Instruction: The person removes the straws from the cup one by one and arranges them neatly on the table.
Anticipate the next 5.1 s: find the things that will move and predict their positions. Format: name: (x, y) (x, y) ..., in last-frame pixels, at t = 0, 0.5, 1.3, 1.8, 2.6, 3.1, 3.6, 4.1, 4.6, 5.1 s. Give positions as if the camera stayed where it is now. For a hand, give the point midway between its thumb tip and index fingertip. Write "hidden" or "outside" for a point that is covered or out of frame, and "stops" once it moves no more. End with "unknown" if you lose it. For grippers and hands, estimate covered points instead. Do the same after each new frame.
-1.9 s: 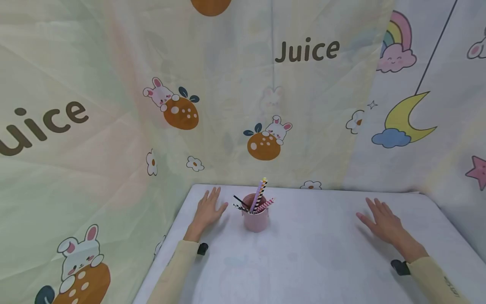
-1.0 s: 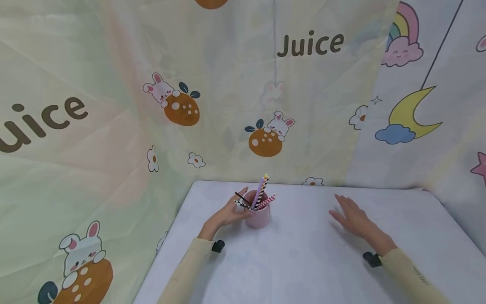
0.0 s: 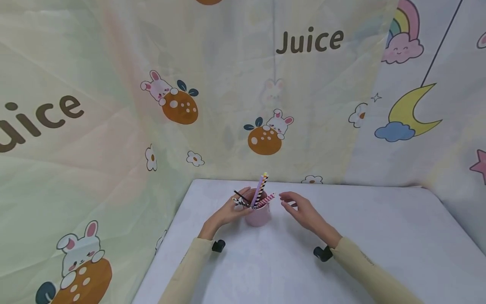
red and white striped straw: (264, 201) (264, 201) (264, 201) (263, 198) (268, 187) (276, 179) (286, 177) (299, 177) (308, 193) (311, 200)
right hand: (282, 201) (272, 199) (268, 201) (269, 194) (274, 182) (279, 175) (287, 175) (293, 180) (301, 195) (303, 199)

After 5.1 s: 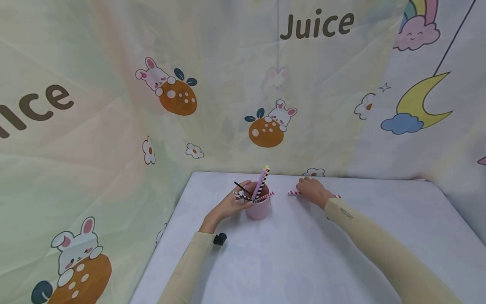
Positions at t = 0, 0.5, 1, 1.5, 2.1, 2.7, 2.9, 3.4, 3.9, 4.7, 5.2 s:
right hand: (305, 193) (304, 195) (304, 195) (306, 195) (301, 190) (285, 188) (281, 189) (274, 194) (269, 198) (268, 197) (271, 187)

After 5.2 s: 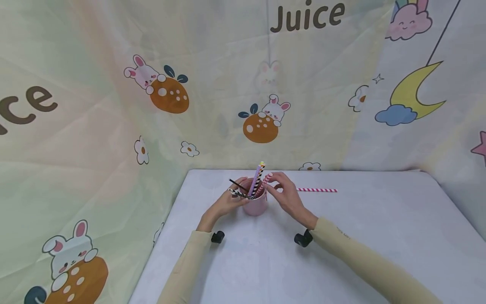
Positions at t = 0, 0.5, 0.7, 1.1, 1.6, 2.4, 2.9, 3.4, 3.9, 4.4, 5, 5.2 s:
pink and white striped straw: (261, 187) (265, 175) (268, 169) (279, 162) (295, 163) (319, 184) (314, 197) stops
right hand: (266, 184) (271, 170) (274, 165) (285, 158) (299, 160) (310, 186) (303, 198) (303, 199) (301, 198) stops

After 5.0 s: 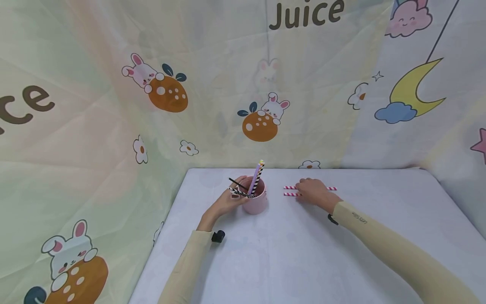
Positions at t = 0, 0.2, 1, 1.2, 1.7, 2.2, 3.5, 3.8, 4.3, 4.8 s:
black and white striped straw: (257, 180) (257, 180) (257, 180) (257, 180) (257, 180) (257, 180) (258, 180) (260, 178) (264, 173) (272, 163)
right hand: (300, 197) (299, 195) (291, 179) (288, 176) (277, 170) (269, 171) (262, 176) (264, 172) (270, 165) (279, 155)

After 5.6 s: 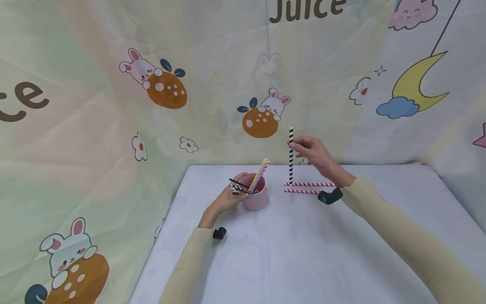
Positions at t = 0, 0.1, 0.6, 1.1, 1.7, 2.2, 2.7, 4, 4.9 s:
black and white striped straw: (291, 156) (292, 157) (297, 174) (308, 191) (314, 201) stops
right hand: (291, 145) (292, 147) (291, 167) (298, 189) (302, 203) (301, 203) (301, 203) (293, 198) (283, 175)

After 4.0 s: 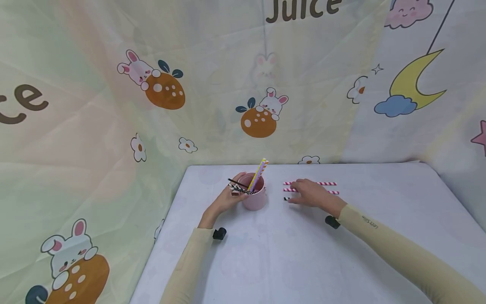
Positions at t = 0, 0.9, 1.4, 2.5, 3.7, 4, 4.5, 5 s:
orange and white striped straw: (259, 175) (259, 175) (259, 175) (259, 176) (267, 166) (271, 164) (283, 160) (301, 163)
right hand: (292, 197) (282, 174) (270, 170) (262, 175) (274, 161) (279, 158) (290, 152) (306, 157)

